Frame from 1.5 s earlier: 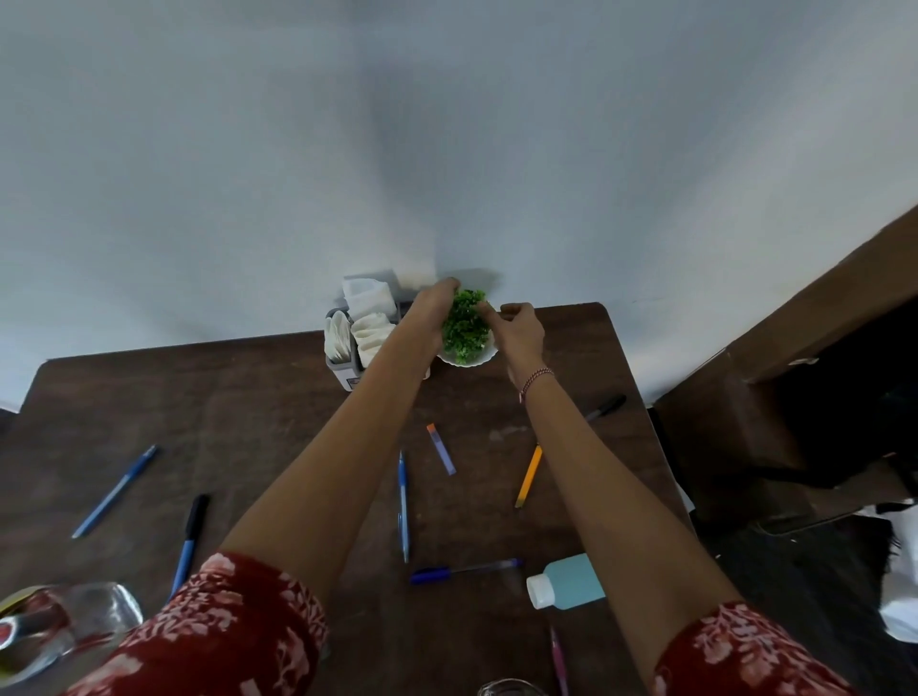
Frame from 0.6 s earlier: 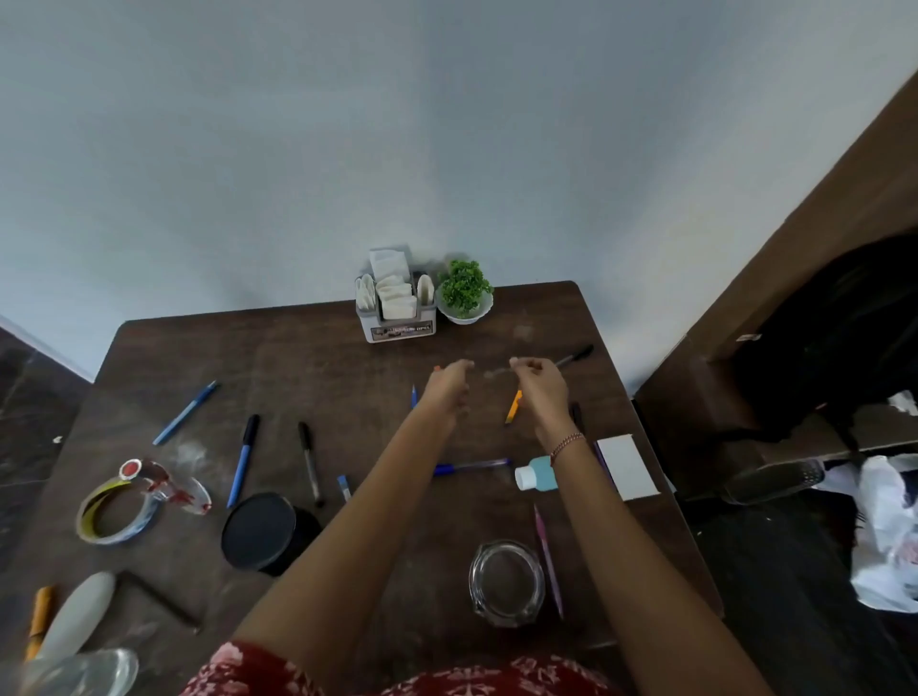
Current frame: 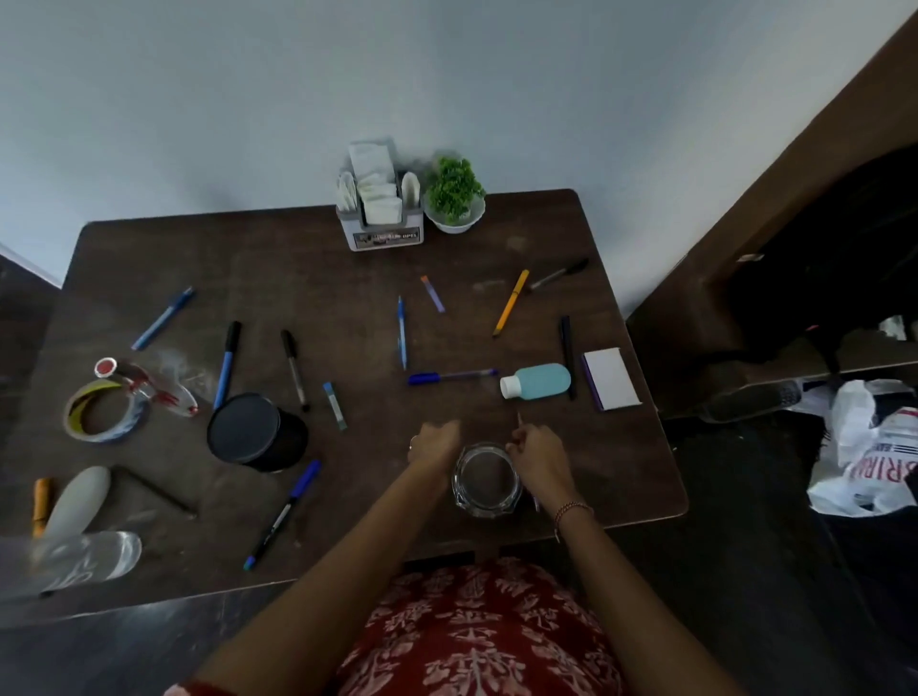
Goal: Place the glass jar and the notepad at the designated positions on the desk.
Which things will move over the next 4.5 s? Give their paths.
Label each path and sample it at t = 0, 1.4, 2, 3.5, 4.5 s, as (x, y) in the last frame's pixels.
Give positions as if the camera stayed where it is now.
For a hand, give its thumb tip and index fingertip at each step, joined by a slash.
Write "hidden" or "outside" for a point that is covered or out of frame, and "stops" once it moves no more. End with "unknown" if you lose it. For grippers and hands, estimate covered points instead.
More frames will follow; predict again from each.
shallow clear glass jar: (486, 481) (466, 433) (471, 321) (514, 208) (510, 206)
left hand: (461, 423)/(455, 434) (432, 414)/(448, 427) (451, 337)/(452, 326) (508, 226)/(509, 215) (484, 241)/(487, 246)
right hand: (511, 439)/(518, 429) (453, 426)/(457, 399) (490, 342)/(476, 329) (531, 208)/(539, 209) (540, 220)/(540, 226)

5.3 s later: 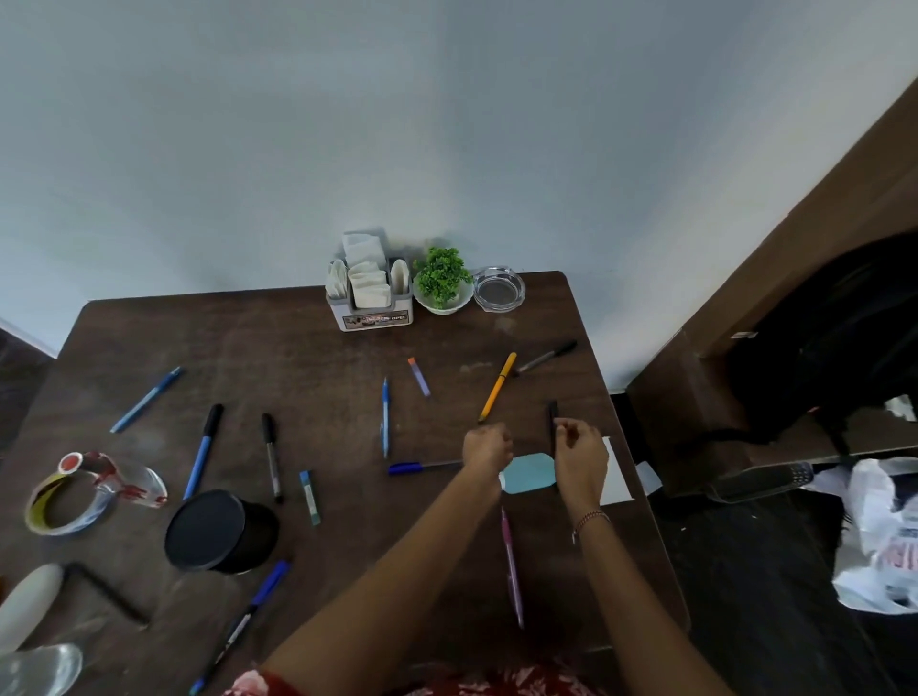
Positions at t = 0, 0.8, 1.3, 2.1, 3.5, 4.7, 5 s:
white notepad with purple edge: (614, 474) (600, 468) (597, 466) (475, 424) (560, 306) (546, 283) (547, 281)
left hand: (501, 438)/(515, 436) (604, 490)/(592, 487) (599, 485)/(589, 483) (439, 411)/(446, 408) (545, 323)/(538, 310) (559, 317)/(543, 292) (556, 314)/(539, 289)
right hand: (562, 428)/(559, 424) (621, 485)/(630, 464) (605, 475)/(617, 478) (478, 426)/(497, 422) (585, 310)/(590, 300) (564, 308)/(557, 283) (560, 310)/(561, 284)

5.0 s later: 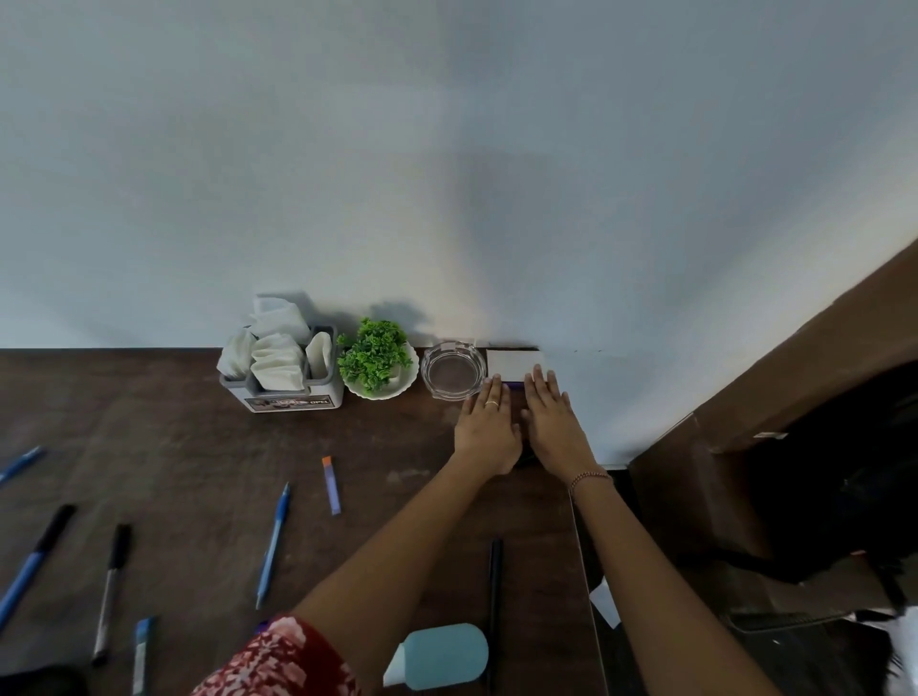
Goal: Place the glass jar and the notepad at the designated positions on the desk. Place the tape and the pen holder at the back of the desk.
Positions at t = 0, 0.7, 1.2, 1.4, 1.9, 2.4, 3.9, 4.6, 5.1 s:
roll of tape: outside outside outside outside outside outside outside (142, 378) (210, 375)
left hand: (517, 415)/(501, 377) (336, 521)/(312, 462) (115, 559)/(74, 492) (21, 570)/outside outside outside outside (110, 399)/(62, 404) (186, 388)/(161, 389)
right hand: (525, 408)/(530, 372) (355, 533)/(403, 469) (136, 600)/(206, 514) (82, 625)/(148, 542) outside outside outside (147, 427)/(142, 399) (220, 415)/(213, 380)

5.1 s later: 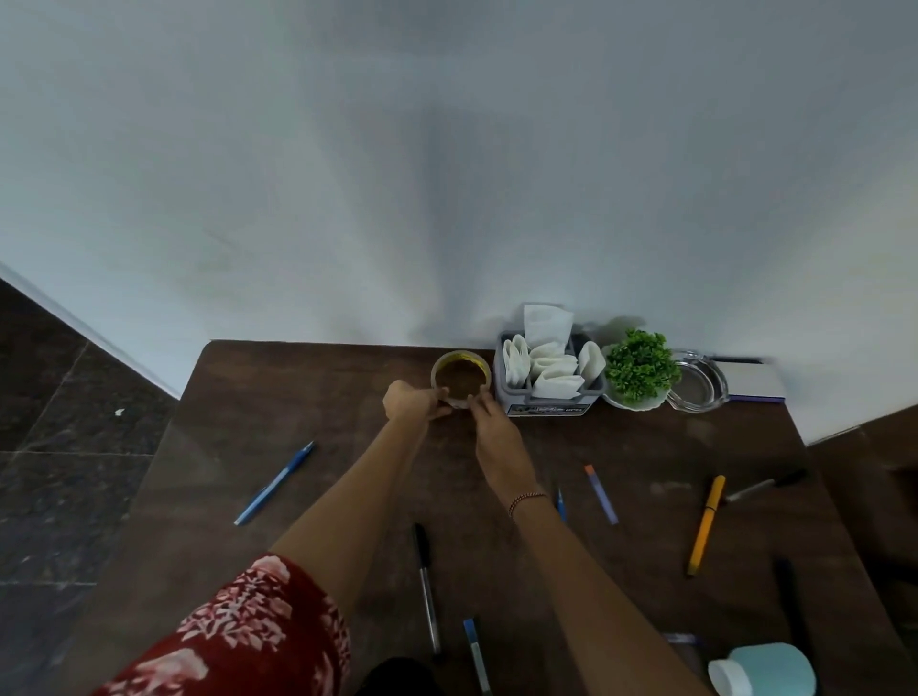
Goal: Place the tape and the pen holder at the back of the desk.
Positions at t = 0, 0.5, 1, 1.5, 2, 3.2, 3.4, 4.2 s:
black mesh pen holder: (397, 679) (397, 679) (397, 679) (397, 679) (397, 679) outside outside outside
left hand: (450, 392)/(433, 393) (440, 394)/(442, 407) (417, 435)/(432, 458) (381, 575)/(388, 618) outside/(318, 688) outside/(432, 661) outside/(468, 679) outside
right hand: (490, 421)/(474, 385) (479, 449)/(466, 406) (469, 483)/(463, 430) (436, 608)/(444, 549) outside/(443, 672) outside outside outside

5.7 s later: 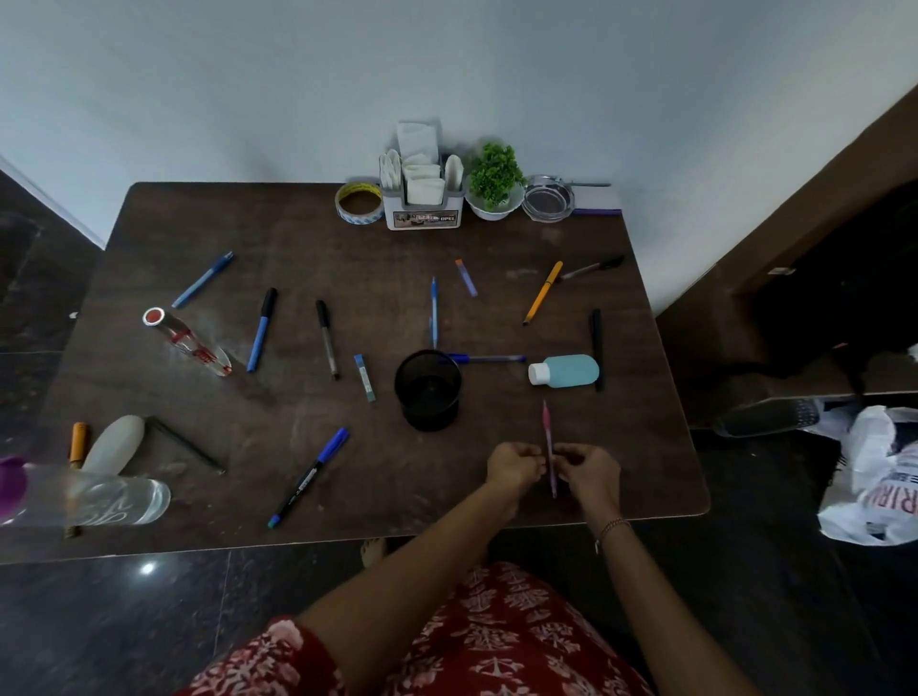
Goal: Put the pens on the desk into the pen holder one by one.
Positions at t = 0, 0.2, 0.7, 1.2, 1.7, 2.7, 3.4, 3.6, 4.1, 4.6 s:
pink pen: (549, 449) (537, 450) (522, 387) (440, 341) (410, 363) (405, 387) (397, 388) stops
left hand: (538, 465)/(549, 457) (534, 466)/(541, 457) (517, 399)/(518, 391) (443, 351)/(441, 339) (418, 360)/(416, 343) (410, 364)/(397, 355) (361, 370)/(348, 356) (317, 405)/(308, 393) (299, 495)/(291, 485) (285, 496)/(290, 490)
right hand: (557, 461)/(555, 446) (543, 463)/(539, 448) (527, 406)/(526, 391) (462, 328)/(459, 318) (425, 351)/(421, 339) (414, 357)/(416, 346) (404, 348)/(399, 329) (337, 384)/(327, 371) (321, 450)/(311, 449) (328, 452)/(320, 448)

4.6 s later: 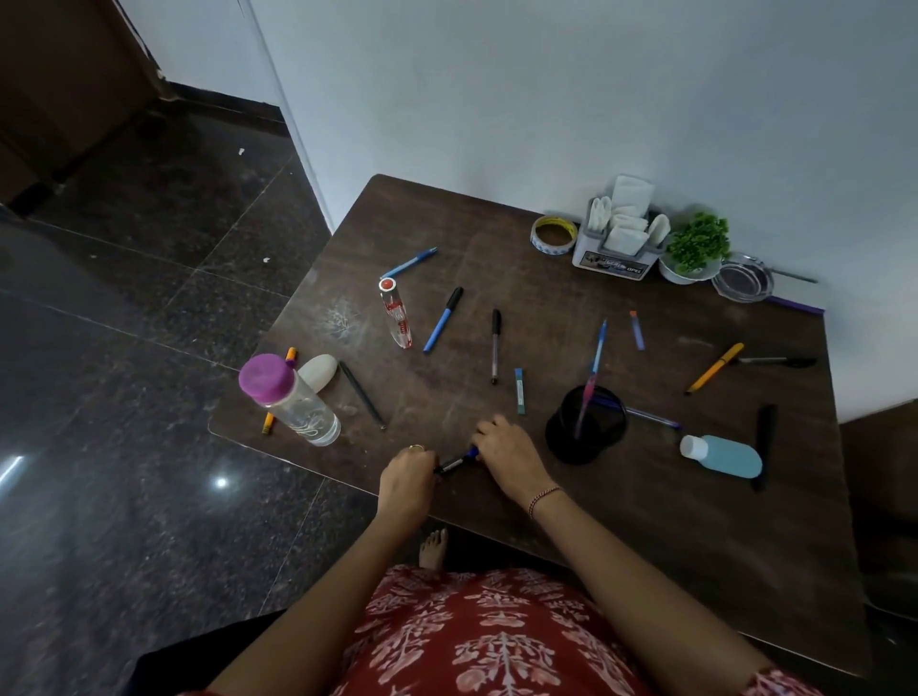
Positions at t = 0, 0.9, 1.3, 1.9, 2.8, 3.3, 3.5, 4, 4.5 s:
black marker with blue cap: (453, 464) (557, 377) (610, 375) (595, 401) (591, 390) stops
left hand: (431, 470)/(433, 466) (536, 390)/(532, 379) (598, 358)/(603, 342) (586, 393)/(582, 381) (580, 376)/(583, 368) (538, 357)/(537, 347) (510, 345)/(508, 339) (472, 354)/(481, 361) (472, 334)/(485, 346)
right hand: (478, 446)/(469, 439) (574, 347)/(576, 327) (613, 342)/(613, 318) (599, 392)/(613, 383) (606, 382)/(599, 366) (580, 349)/(572, 337) (546, 339)/(538, 327) (498, 372)/(480, 369) (499, 351)/(491, 345)

